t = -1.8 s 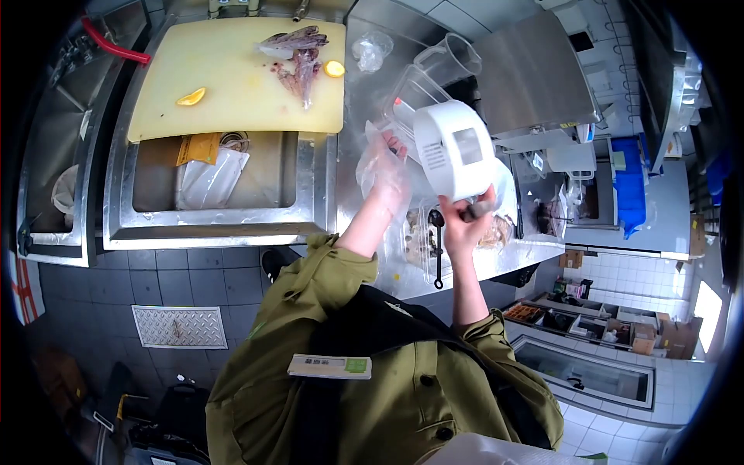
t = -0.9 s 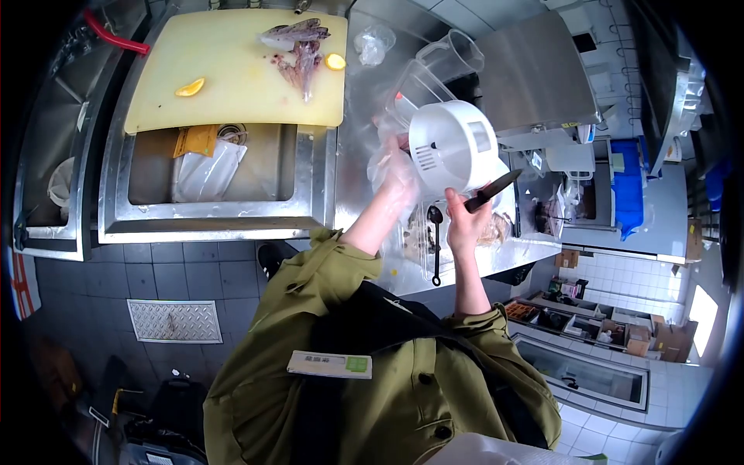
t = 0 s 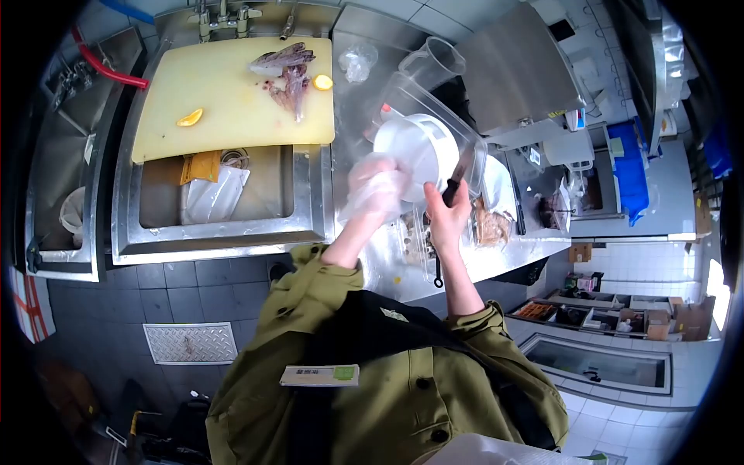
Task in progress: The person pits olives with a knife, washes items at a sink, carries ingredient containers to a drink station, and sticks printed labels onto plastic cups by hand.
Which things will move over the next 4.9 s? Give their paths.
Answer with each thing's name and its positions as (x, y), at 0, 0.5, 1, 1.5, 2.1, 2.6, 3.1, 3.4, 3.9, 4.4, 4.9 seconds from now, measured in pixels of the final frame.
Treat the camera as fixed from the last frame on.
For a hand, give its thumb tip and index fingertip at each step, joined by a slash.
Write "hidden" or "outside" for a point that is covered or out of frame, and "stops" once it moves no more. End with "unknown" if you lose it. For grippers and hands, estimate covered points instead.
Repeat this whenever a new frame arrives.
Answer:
round white plastic bowl: (417, 153) (390, 200) stops
small black-handled knife: (457, 180) (405, 182) (475, 231) (494, 248) (503, 255) (494, 251) (484, 253) (487, 257) (488, 261) (493, 256) (493, 253)
handful of black olives: (372, 169) (353, 178) (448, 204) (464, 210) (477, 216) (474, 221) (462, 227) (478, 224) stops
left hand: (402, 171)/(398, 174) (351, 169)/(356, 156) (448, 194)/(452, 184) (486, 224)/(481, 215) (473, 219)/(477, 210) (473, 218)/(470, 207) (463, 220)/(465, 219) (475, 227)/(481, 215) (484, 218)/(487, 216) (480, 232)/(481, 228) (484, 234)/(487, 223)
right hand: (427, 186)/(438, 178) (403, 193)/(421, 192) (480, 251)/(487, 241) (496, 270)/(503, 260) (503, 273)/(509, 264) (491, 265)/(502, 257) (484, 268)/(486, 262) (488, 271)/(489, 263) (490, 277)/(492, 268) (493, 272)/(497, 264) (492, 270)/(498, 261)

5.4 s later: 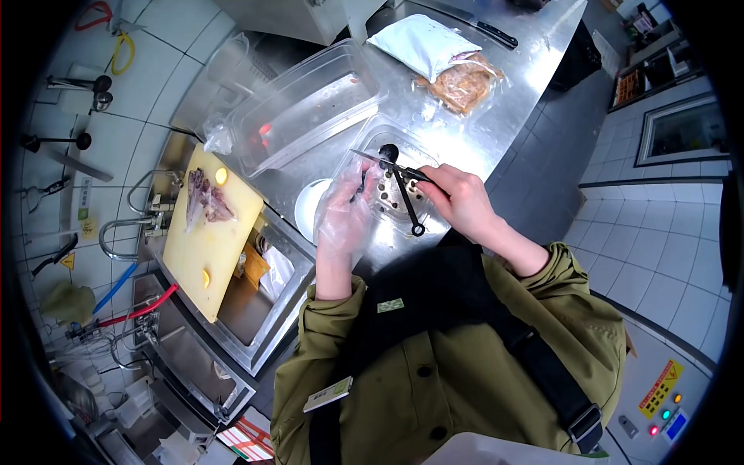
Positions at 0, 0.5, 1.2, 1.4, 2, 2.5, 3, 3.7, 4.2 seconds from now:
handful of black olives: (359, 186) (358, 173) (357, 168) (357, 167) (358, 178) (358, 186) (353, 172) (361, 173) hidden
left hand: (357, 174)/(364, 162) (351, 174)/(358, 160) (367, 176)/(374, 167) (347, 166)/(360, 159) (363, 170)/(376, 161) (350, 167)/(361, 158) (335, 169)/(351, 157) (348, 171)/(362, 170) (359, 178)/(371, 170)

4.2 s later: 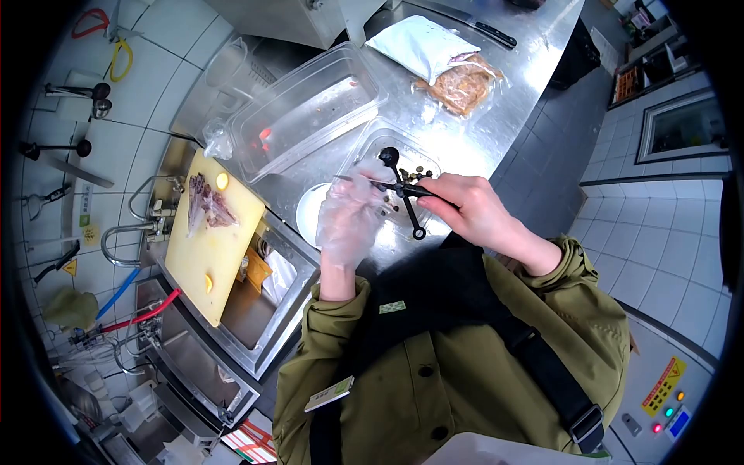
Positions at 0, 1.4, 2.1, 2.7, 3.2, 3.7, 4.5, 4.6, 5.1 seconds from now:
small black-handled knife: (402, 188) (409, 168) (412, 181) (415, 179) (398, 178) (410, 170) (414, 174) (412, 180) (413, 181)
handful of black olives: hidden (359, 196) (356, 171) (350, 171) (373, 171) (366, 170) (356, 167) stops
left hand: (360, 183)/(371, 175) (366, 183)/(366, 169) (349, 174)/(352, 159) (353, 173)/(354, 154) (364, 177)/(368, 158) (371, 183)/(371, 168) (351, 174)/(356, 154) (353, 175)/(359, 151) (362, 177)/(366, 152)
right hand: (426, 206)/(423, 191) (426, 181)/(424, 169) (430, 198)/(428, 185) (435, 195)/(435, 181) (413, 193)/(415, 180) (427, 183)/(424, 172) (433, 191)/(431, 180) (431, 194)/(429, 183) (434, 198)/(431, 184)

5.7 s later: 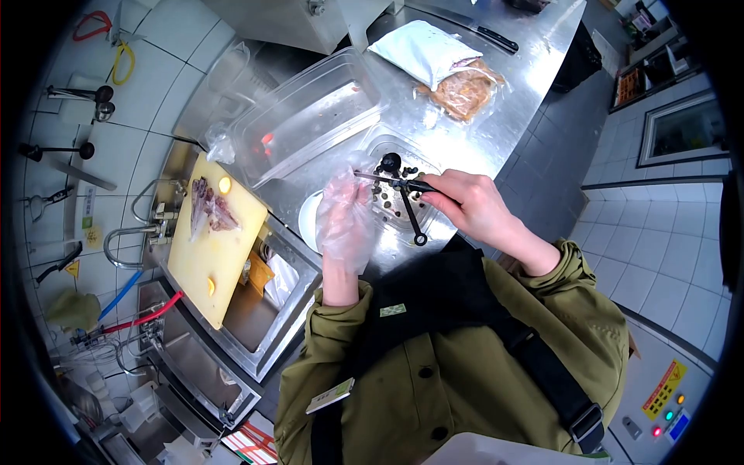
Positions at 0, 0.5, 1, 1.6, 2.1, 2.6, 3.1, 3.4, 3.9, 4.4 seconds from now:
small black-handled knife: (409, 184) (405, 183) (411, 180) (422, 182) (412, 198) (405, 200) (416, 198) (413, 180) (394, 192) (391, 196)
handful of black olives: (357, 174) hidden hidden hidden (358, 193) (358, 194) (368, 197) (356, 189) stops
left hand: (358, 185)/(351, 163) (360, 183)/(361, 162) (350, 191)/(364, 176) (363, 174)/(386, 170) (314, 178)/(365, 163) (322, 179)/(370, 162) (340, 180)/(380, 168) (325, 180)/(358, 160) (315, 190)/(345, 156) (338, 179)/(351, 156)
right hand: (430, 199)/(428, 185) (418, 198)/(418, 183) (428, 194)/(429, 185) (438, 197)/(440, 190) (429, 211)/(427, 200) (426, 212)/(425, 198) (437, 208)/(437, 196) (443, 194)/(441, 183) (416, 211)/(415, 197) (411, 213)/(411, 198)

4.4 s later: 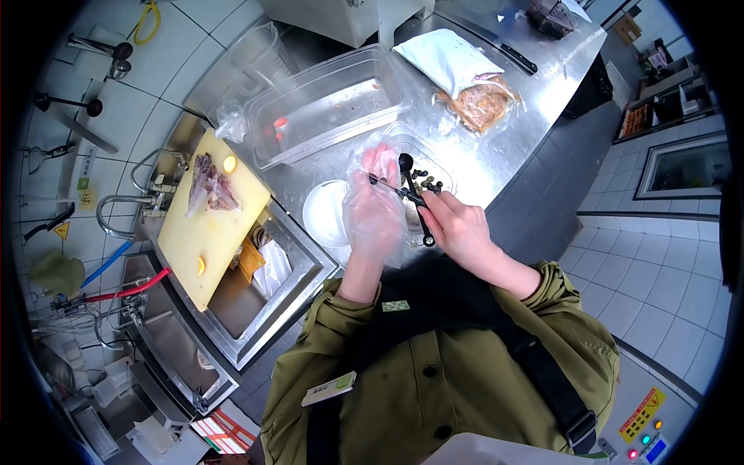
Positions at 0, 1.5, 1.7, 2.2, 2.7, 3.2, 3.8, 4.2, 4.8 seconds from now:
round white plastic bowl: (329, 212) (329, 212) (320, 231) (215, 362) (170, 386) (158, 367) (150, 334) (152, 336) (151, 342)
small black-handled knife: (407, 194) (459, 159) (463, 147) (276, 290) (148, 335) (146, 341) (104, 294) (61, 194) (56, 199)
left hand: (357, 171)/(372, 149) (409, 185)/(403, 185) (322, 207)/(330, 204) (220, 347)/(226, 336) (177, 392)/(174, 384) (164, 372)/(161, 364) (147, 337)/(151, 330) (154, 346)/(150, 338) (144, 354)/(149, 346)
right hand: (424, 213)/(427, 199) (476, 171)/(477, 171) (468, 167)/(469, 167) (287, 304)/(283, 299) (151, 334)/(149, 329) (146, 347)/(152, 347) (109, 301)/(109, 292) (57, 183)/(55, 178) (145, 331)/(157, 331)

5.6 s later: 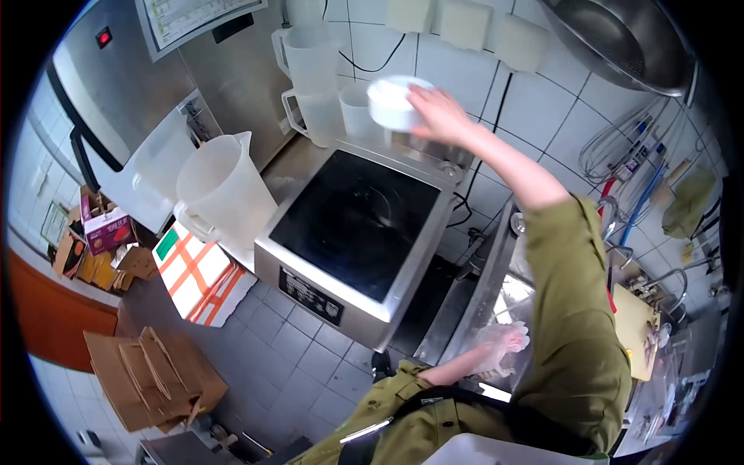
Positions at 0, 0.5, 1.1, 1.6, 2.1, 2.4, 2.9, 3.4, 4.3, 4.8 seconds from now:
round white plastic bowl: (399, 102) (365, 90) (365, 90) hidden hidden hidden hidden hidden hidden hidden
clear square tub of capers: (647, 426) (647, 426) (647, 426) (647, 426) (647, 426) (647, 426) (647, 426) (648, 426) outside outside
black measuring spoon: (649, 432) (649, 432) (649, 432) (649, 432) (649, 432) (649, 432) (649, 432) (649, 432) outside outside
left hand: (517, 329)/(523, 326) (484, 268)/(507, 266) (551, 266)/(552, 269) (528, 316)/(520, 314) (593, 373)/(589, 364) outside/(625, 461) (640, 448)/(641, 442) (649, 439)/(647, 439) unknown
right hand: (418, 130)/(411, 97) (431, 213)/(449, 192) (576, 243)/(578, 237) (543, 338)/(541, 333) (580, 442)/(584, 432) outside (647, 453)/(647, 451) unknown

